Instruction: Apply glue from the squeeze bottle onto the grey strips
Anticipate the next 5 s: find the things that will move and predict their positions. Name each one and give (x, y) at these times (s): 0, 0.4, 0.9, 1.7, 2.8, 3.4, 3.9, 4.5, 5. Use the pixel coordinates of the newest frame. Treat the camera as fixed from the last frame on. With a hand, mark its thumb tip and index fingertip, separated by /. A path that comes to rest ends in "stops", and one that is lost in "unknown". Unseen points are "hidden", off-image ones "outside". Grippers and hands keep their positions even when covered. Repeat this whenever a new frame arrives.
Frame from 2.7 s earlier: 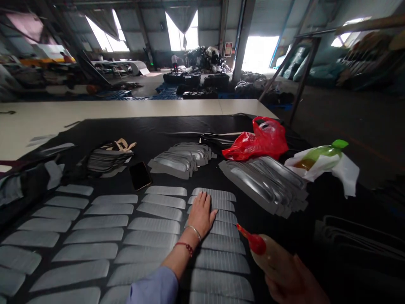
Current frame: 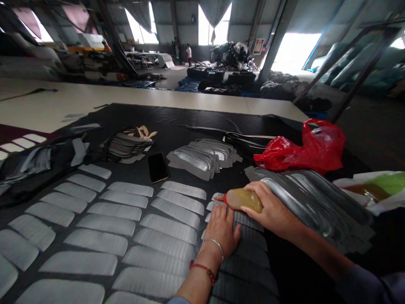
amber glue squeeze bottle with red nozzle: (241, 199) (241, 198) (241, 198) (259, 202) (301, 222) (307, 226) (293, 215) (242, 211) (241, 209)
left hand: (239, 227)/(233, 206) (238, 227)/(233, 206) (239, 227)/(233, 206) (237, 226)/(232, 207) (236, 224)/(232, 207) (236, 224)/(232, 207) (238, 231)/(237, 214) (237, 243)/(236, 222) (236, 242)/(236, 222)
right hand: (245, 204)/(244, 191) (245, 203)/(245, 191) (244, 204)/(243, 191) (263, 207)/(262, 193) (306, 229)/(305, 213) (311, 235)/(313, 218) (297, 219)/(305, 207) (246, 217)/(249, 200) (244, 214)/(246, 200)

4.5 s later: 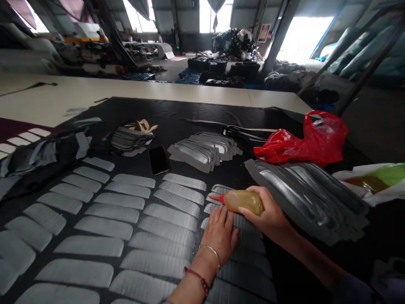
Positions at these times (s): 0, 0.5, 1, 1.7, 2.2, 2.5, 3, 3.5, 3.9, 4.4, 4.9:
amber glue squeeze bottle with red nozzle: (240, 201) (239, 199) (253, 203) (282, 216) (303, 230) (303, 235) (271, 215) (240, 216) (241, 214) (256, 219) (275, 229)
left hand: (235, 231)/(234, 212) (234, 230)/(234, 212) (233, 230)/(233, 213) (234, 229)/(235, 213) (234, 228)/(234, 213) (234, 229)/(235, 213) (235, 239)/(236, 220) (234, 246)/(235, 225) stops
right hand: (244, 206)/(248, 191) (242, 204)/(244, 190) (256, 209)/(259, 194) (286, 222)/(288, 208) (306, 237)/(312, 222) (307, 242)/(312, 227) (274, 221)/(282, 205) (243, 222)/(246, 205) (244, 219)/(248, 203) (258, 225)/(263, 209) (278, 236)/(283, 220)

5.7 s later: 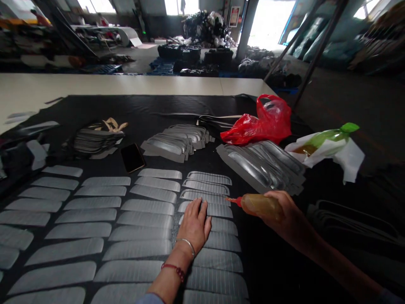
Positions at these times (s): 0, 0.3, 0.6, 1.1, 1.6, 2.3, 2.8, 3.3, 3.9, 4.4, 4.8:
amber glue squeeze bottle with red nozzle: (258, 206) (262, 211) (259, 206) (231, 201) (209, 207) (213, 204) (225, 207) (238, 211) (251, 213) (264, 220) (270, 227)
left hand: (208, 217)/(207, 203) (208, 217)/(207, 203) (207, 217)/(207, 203) (211, 227)/(211, 210) (209, 235)/(209, 215) stops
right hand: (261, 211)/(264, 198) (266, 217)/(271, 202) (263, 211)/(267, 198) (232, 206)/(241, 190) (211, 211)/(215, 195) (216, 208)/(217, 193) (228, 211)/(229, 197) (240, 215)/(243, 201) (254, 219)/(257, 205) (268, 225)/(271, 212) (273, 234)/(277, 218)

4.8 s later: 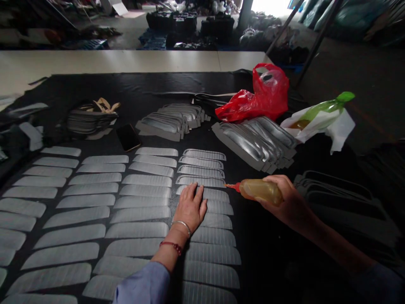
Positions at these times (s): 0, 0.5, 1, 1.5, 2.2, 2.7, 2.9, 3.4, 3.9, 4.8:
amber glue squeeze bottle with red nozzle: (257, 190) (243, 176) (210, 185) (210, 185) (210, 184) (209, 180) (209, 181) (210, 177) (218, 179) (214, 185)
left hand: (204, 200)/(203, 187) (205, 202)/(203, 186) (203, 215)/(201, 198) (204, 214)/(201, 198) (203, 214)/(202, 197) (202, 214)/(201, 198) (203, 214)/(202, 197) (211, 205)/(204, 184) (210, 207)/(206, 188) (205, 210)/(205, 197)
right hand: (259, 195)/(263, 182) (244, 177)/(253, 167) (212, 190)/(218, 174) unknown

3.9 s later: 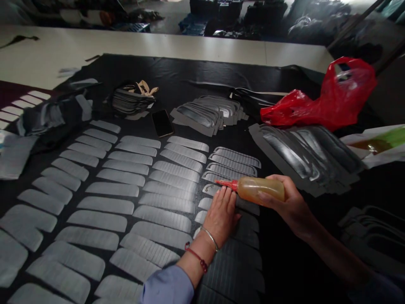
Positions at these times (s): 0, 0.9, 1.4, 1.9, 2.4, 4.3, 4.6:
amber glue squeeze bottle with red nozzle: (257, 190) (254, 198) (267, 206) (280, 211) (300, 221) (308, 223) (276, 221)
left hand: (236, 216)/(236, 194) (231, 217)/(234, 204) (231, 217)/(236, 205) (231, 218)/(237, 206) (231, 218)/(239, 207) (233, 230)/(236, 214) (231, 234)/(233, 217)
right hand: (260, 193)/(268, 181) (257, 203)/(263, 189) (267, 211)/(277, 198) (279, 218)/(290, 204) (299, 228)/(313, 215) (315, 229)/(325, 215) (278, 228)/(291, 210)

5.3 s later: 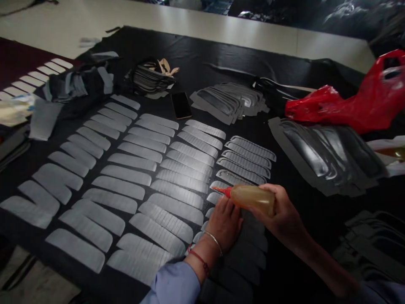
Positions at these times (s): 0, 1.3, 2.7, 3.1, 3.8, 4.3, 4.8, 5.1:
amber glue squeeze bottle with red nozzle: (249, 198) (265, 201) (303, 223) (318, 234) (333, 257) (338, 245) (348, 261) (320, 248)
left hand: (241, 220)/(242, 203) (239, 218)/(241, 202) (239, 221)/(250, 209) (238, 220)/(249, 209) (239, 220)/(249, 210) (239, 220)/(250, 210) (244, 221)/(248, 208) (242, 231)/(242, 215)
right hand: (252, 203)/(262, 188) (268, 207)/(277, 193) (300, 231)/(318, 220) (314, 241)/(336, 232) (330, 262)/(354, 255) (341, 254)/(358, 241) (355, 269)/(367, 255) (326, 254)/(338, 241)

